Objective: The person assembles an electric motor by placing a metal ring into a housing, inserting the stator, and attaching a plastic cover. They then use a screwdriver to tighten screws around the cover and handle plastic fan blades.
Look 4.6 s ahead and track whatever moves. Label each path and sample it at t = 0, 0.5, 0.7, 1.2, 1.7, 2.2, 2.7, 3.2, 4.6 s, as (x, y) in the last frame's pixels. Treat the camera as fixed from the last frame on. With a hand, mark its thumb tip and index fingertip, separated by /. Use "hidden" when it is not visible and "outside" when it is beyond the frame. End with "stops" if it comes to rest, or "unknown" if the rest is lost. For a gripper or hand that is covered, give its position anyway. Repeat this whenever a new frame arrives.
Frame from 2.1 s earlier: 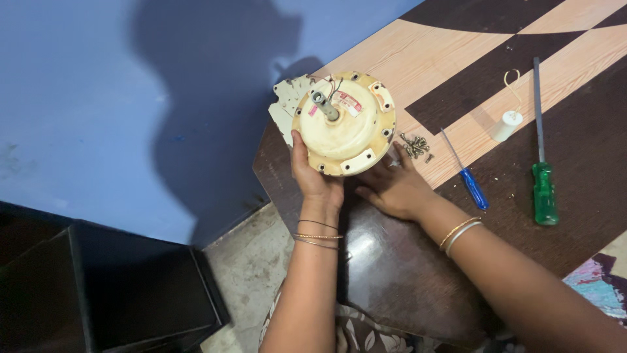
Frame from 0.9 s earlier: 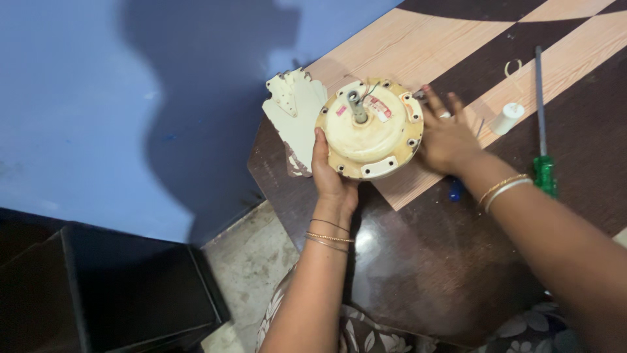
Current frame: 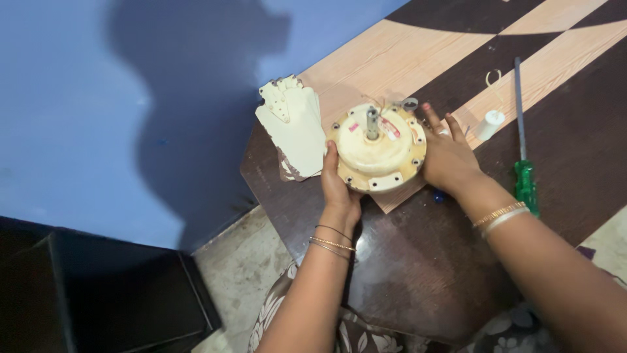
cream round fan motor housing: (377, 148) (389, 173) (385, 175) (380, 179) (382, 177) (384, 176) (386, 177) (384, 178) (390, 182)
small blue screwdriver: (439, 194) hidden hidden hidden (444, 181) stops
left hand: (330, 142)/(349, 135) (342, 157)/(359, 152) (336, 165)/(348, 152) (332, 167)/(344, 158) (342, 162)/(346, 150) (356, 166)/(359, 148) (359, 170)/(365, 150) (334, 152)/(337, 151) (340, 160)/(335, 147)
right hand: (414, 154)/(406, 123) (430, 171)/(429, 152) (427, 172)/(426, 155) (427, 173)/(419, 158) (438, 160)/(429, 147) (449, 147)/(441, 129) (438, 156)/(439, 126) (447, 154)/(441, 129) (439, 152)/(434, 147)

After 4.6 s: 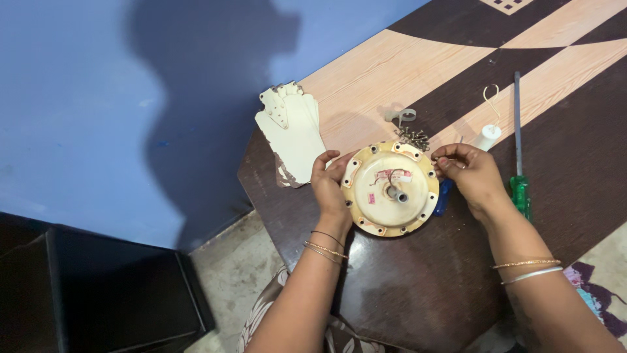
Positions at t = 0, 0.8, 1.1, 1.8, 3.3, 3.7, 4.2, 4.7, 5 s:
cream round fan motor housing: (390, 189) (387, 191) (386, 190) (383, 187) (384, 188) (384, 187) (383, 188) (378, 184) (377, 182)
single small metal screw: (434, 161) (436, 161) (433, 161) (421, 157) (423, 160) (420, 159) (422, 157) (410, 155) (410, 155)
right hand: (440, 161)/(435, 157) (441, 164)/(435, 156) (438, 159)/(434, 157) (420, 165)/(426, 162) (429, 168)/(426, 160) (426, 170)/(423, 160) (424, 165)/(426, 161) (457, 183)/(440, 173) (471, 169)/(457, 157)

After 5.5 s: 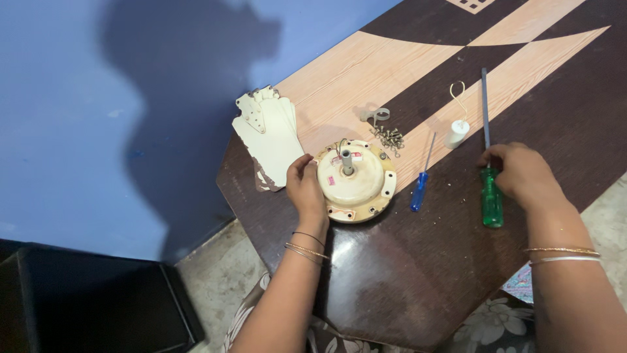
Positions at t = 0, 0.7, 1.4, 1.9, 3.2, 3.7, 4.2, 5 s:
long green-handled screwdriver: (488, 157) (623, 42) (496, 73) (498, 82) (446, 104) (374, 104) (364, 84) (398, 50)
left hand: (311, 163)/(310, 157) (348, 162)/(324, 141) (394, 188)/(382, 169) (391, 190)/(382, 176) (392, 190)/(381, 176) (397, 192)/(387, 179) (402, 183)/(390, 167) (395, 185)/(391, 172)
right hand: (505, 179)/(483, 160) (608, 86)/(599, 85) (513, 67)/(515, 65) (516, 61)/(532, 59) (492, 74)/(495, 76) (433, 79)/(439, 73) (435, 77)/(455, 73) (430, 90)/(452, 80)

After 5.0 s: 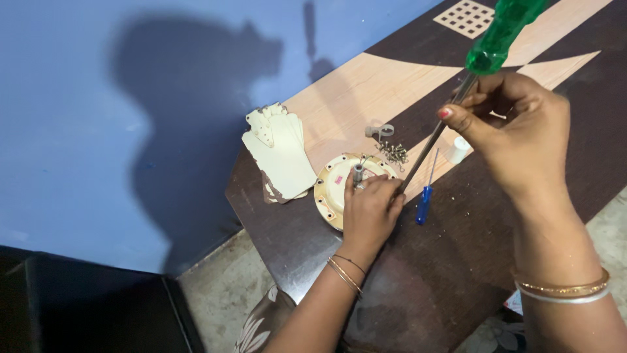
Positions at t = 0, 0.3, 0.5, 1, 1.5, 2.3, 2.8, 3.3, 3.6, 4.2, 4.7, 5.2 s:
long green-handled screwdriver: (464, 88) (465, 92) (462, 93) (459, 98) (454, 98) (453, 95) (452, 91) (447, 98) (452, 96) (566, 102) (488, 164) (485, 156)
left hand: (403, 197)/(400, 185) (401, 202)/(398, 178) (400, 200)/(399, 183) (402, 208)/(400, 178) (402, 205)/(398, 179) (402, 206)/(398, 177) (401, 203)/(398, 178) (400, 208)/(396, 167) (400, 207)/(394, 168) (397, 215)/(397, 166) (384, 227)/(399, 172) (320, 168)/(310, 158)
right hand: (442, 109)/(463, 100) (434, 112)/(460, 103) (435, 114)/(451, 98) (427, 126)/(442, 116) (433, 123)/(435, 118) (429, 130)/(432, 122) (423, 130)/(425, 115) (422, 136)/(430, 128) (422, 133)/(432, 125) (565, 112)/(563, 92) (483, 169)/(493, 151) (480, 176)/(496, 139)

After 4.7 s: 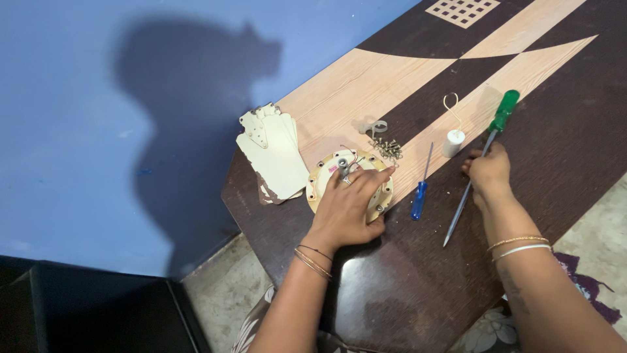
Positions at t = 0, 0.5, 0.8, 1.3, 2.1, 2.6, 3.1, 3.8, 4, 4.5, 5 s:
cream round fan motor housing: (350, 187) (352, 188) (358, 190) (349, 172) (351, 174) (361, 184) (356, 180) stops
long green-handled screwdriver: (484, 155) (480, 147) (480, 145) (480, 145) (480, 145) (480, 145) (477, 145) (447, 77) stops
left hand: (378, 224)/(390, 168) (310, 166)/(300, 157) (320, 168)/(313, 169) (297, 166)/(298, 150) (302, 164)/(304, 151) (318, 177)/(319, 164) (349, 174)/(322, 156) (393, 205)/(337, 151) stops
right hand: (479, 160)/(490, 142) (476, 168)/(491, 130) (404, 184)/(392, 182) (399, 177)/(395, 155) (399, 178)/(393, 161) (399, 174)/(394, 165) (463, 170)/(479, 171) (431, 111)/(438, 93) (434, 114)/(438, 94) (425, 113)/(434, 100) (421, 117)/(435, 101)

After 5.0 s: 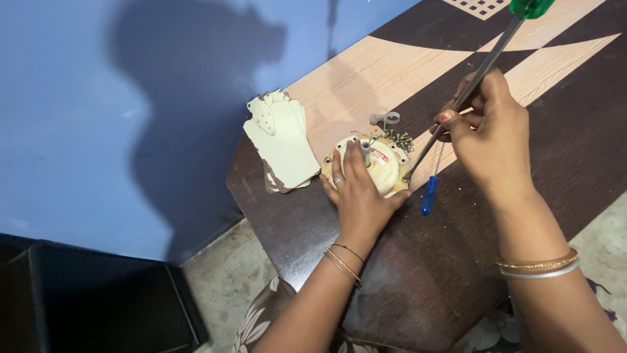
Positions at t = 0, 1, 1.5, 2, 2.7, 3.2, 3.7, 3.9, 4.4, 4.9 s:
long green-handled screwdriver: (484, 69) (476, 69) (467, 71) (541, 77) (476, 141) (473, 147) stops
left hand: (411, 196)/(353, 141) (411, 198)/(356, 142) (412, 197)/(357, 141) (411, 196)/(353, 142) (407, 189)/(348, 141) (397, 187)/(350, 144) (394, 190)/(353, 143) stops
right hand: (446, 109)/(463, 92) (443, 119)/(441, 110) (443, 122)/(433, 110) (537, 103)/(533, 86) (467, 167)/(484, 139) (428, 167)/(427, 155) (405, 180)/(407, 173) (410, 180)/(403, 172) (404, 179)/(407, 152) (402, 179)/(406, 149)

